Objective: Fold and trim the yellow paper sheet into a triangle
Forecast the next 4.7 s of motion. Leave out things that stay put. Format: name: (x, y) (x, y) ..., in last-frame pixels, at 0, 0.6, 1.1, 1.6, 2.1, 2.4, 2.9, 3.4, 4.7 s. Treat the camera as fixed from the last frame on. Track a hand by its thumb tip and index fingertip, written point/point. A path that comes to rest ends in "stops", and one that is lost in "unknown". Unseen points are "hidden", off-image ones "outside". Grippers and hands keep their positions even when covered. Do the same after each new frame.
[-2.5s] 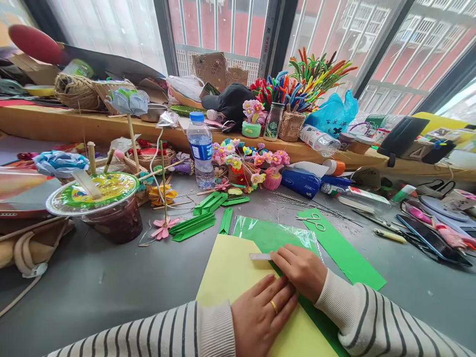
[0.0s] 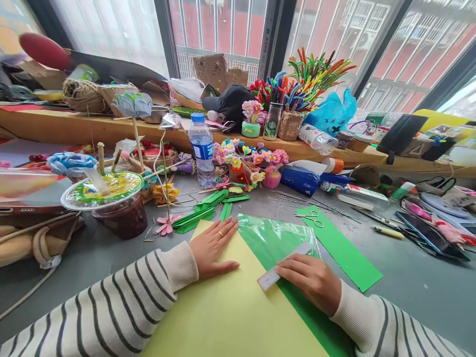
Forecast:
yellow paper sheet: hidden (236, 302) (237, 304) (243, 300) (217, 290) (215, 290) (211, 290) (233, 317) (246, 309)
patterned ruler: (284, 266) (299, 281) (331, 319) (348, 308) (330, 295) (302, 294) (331, 292) (340, 269) hidden
right hand: (288, 276)/(277, 274) (303, 294)/(288, 287) outside/(318, 325) (365, 321)/(345, 297) (320, 277)/(309, 258) (295, 282)/(283, 259) (325, 286)/(309, 259) (330, 247)/(325, 235) (286, 212)/(284, 219)

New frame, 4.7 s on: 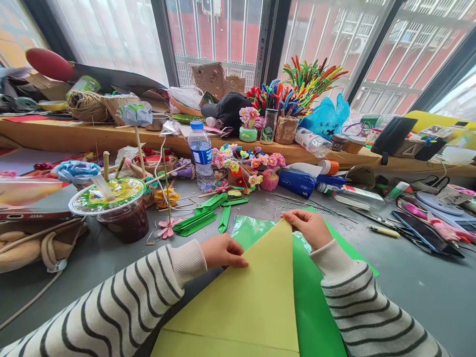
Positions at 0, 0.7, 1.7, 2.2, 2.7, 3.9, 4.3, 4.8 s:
yellow paper sheet: (245, 307) (249, 307) (248, 310) (248, 311) (252, 311) (255, 294) (250, 298) (252, 304)
left hand: (253, 263)/(245, 267) (267, 241)/(263, 243) (279, 219)/(279, 220) (280, 218)/(279, 219) (276, 217)/(277, 219) (259, 253)/(253, 257) (261, 249)/(257, 252) (266, 253)/(261, 256)
right hand: (283, 213)/(282, 220) (281, 219)/(278, 230) (270, 238)/(268, 246) (271, 237)/(271, 247) (270, 238)/(268, 246) (270, 239)/(270, 249) (269, 242)/(269, 253) (264, 242)/(265, 245)

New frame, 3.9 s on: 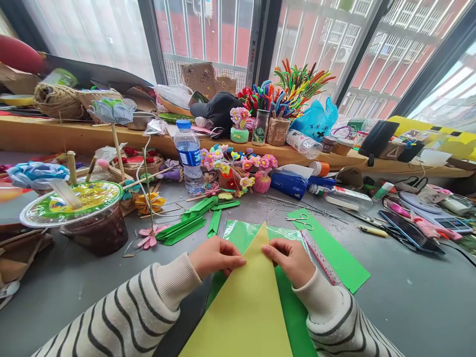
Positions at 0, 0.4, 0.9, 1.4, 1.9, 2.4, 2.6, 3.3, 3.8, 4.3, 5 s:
yellow paper sheet: (245, 309) (240, 314) (243, 321) (239, 322) (237, 323) (252, 307) (243, 295) (258, 257) (259, 256) (260, 254) (264, 261)
left hand: (250, 262)/(244, 267) (252, 258)/(248, 260) (257, 262)/(252, 264) (258, 266)/(251, 268) (258, 269)/(252, 272) (249, 286)/(235, 287) (239, 267)/(225, 272) (210, 247)/(212, 246) (212, 239)/(214, 240) (214, 241)/(217, 240) (212, 255)/(222, 245)
right hand: (262, 246)/(262, 257) (260, 249)/(261, 261) (256, 250)/(256, 252) (263, 239)/(263, 243) (258, 245)/(259, 249) (292, 217)/(287, 222) (293, 225)/(284, 222) (287, 249)/(283, 246) (286, 248)/(282, 243) (287, 250)/(283, 242) (290, 251)/(284, 244)

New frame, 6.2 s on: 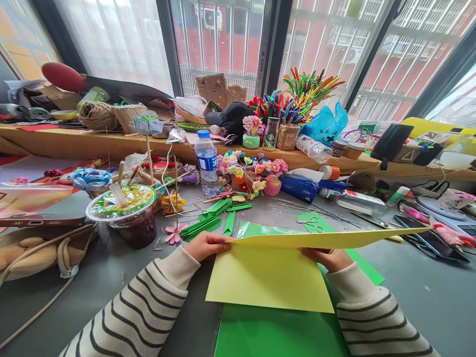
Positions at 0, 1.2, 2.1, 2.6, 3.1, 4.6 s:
yellow paper sheet: (277, 263) (274, 277) (295, 311) (293, 302) (288, 293) (267, 283)
left hand: (233, 249)/(238, 242) (246, 251)/(246, 248) outside outside/(292, 307) outside/(288, 298) (241, 300)/(248, 281)
right hand: (302, 250)/(301, 244) (319, 237)/(301, 242) (329, 286)/(325, 290) (321, 272)/(316, 262) (346, 293)/(330, 268) outside/(289, 311)

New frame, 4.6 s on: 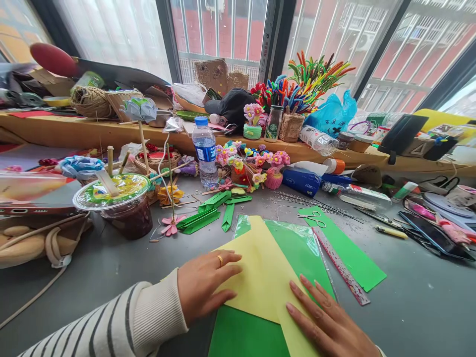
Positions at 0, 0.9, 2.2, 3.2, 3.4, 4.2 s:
yellow paper sheet: (264, 278) (270, 258) (265, 253) (261, 263) (257, 269) (258, 281)
left hand: (236, 295)/(244, 275) (229, 231)/(232, 220) (247, 241)/(250, 236) (250, 238)/(253, 235) (249, 240)/(255, 235) (247, 248)/(255, 242)
right hand: outside/(286, 306) (341, 257)/(335, 256) (310, 242)/(307, 238) (309, 253)/(301, 246) (308, 253)/(296, 246) (317, 255)/(299, 247)

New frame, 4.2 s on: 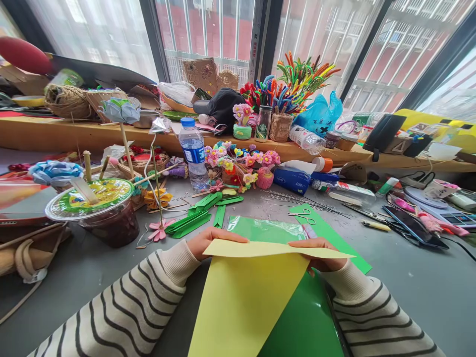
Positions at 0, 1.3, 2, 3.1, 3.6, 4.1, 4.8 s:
yellow paper sheet: (249, 283) (247, 321) (279, 249) (233, 209) (233, 235) (234, 234) (261, 236)
left hand: (237, 250)/(246, 243) (248, 284)/(251, 296) (222, 215)/(234, 224) (244, 240)/(246, 229) (236, 244)/(239, 237) (239, 245)/(243, 238) (256, 255)/(264, 259)
right hand: (306, 253)/(289, 246) (271, 320)/(249, 301) (301, 244)/(287, 236) (315, 218)/(314, 204) (325, 233)/(332, 228) (332, 228)/(340, 224) (304, 211)/(301, 201)

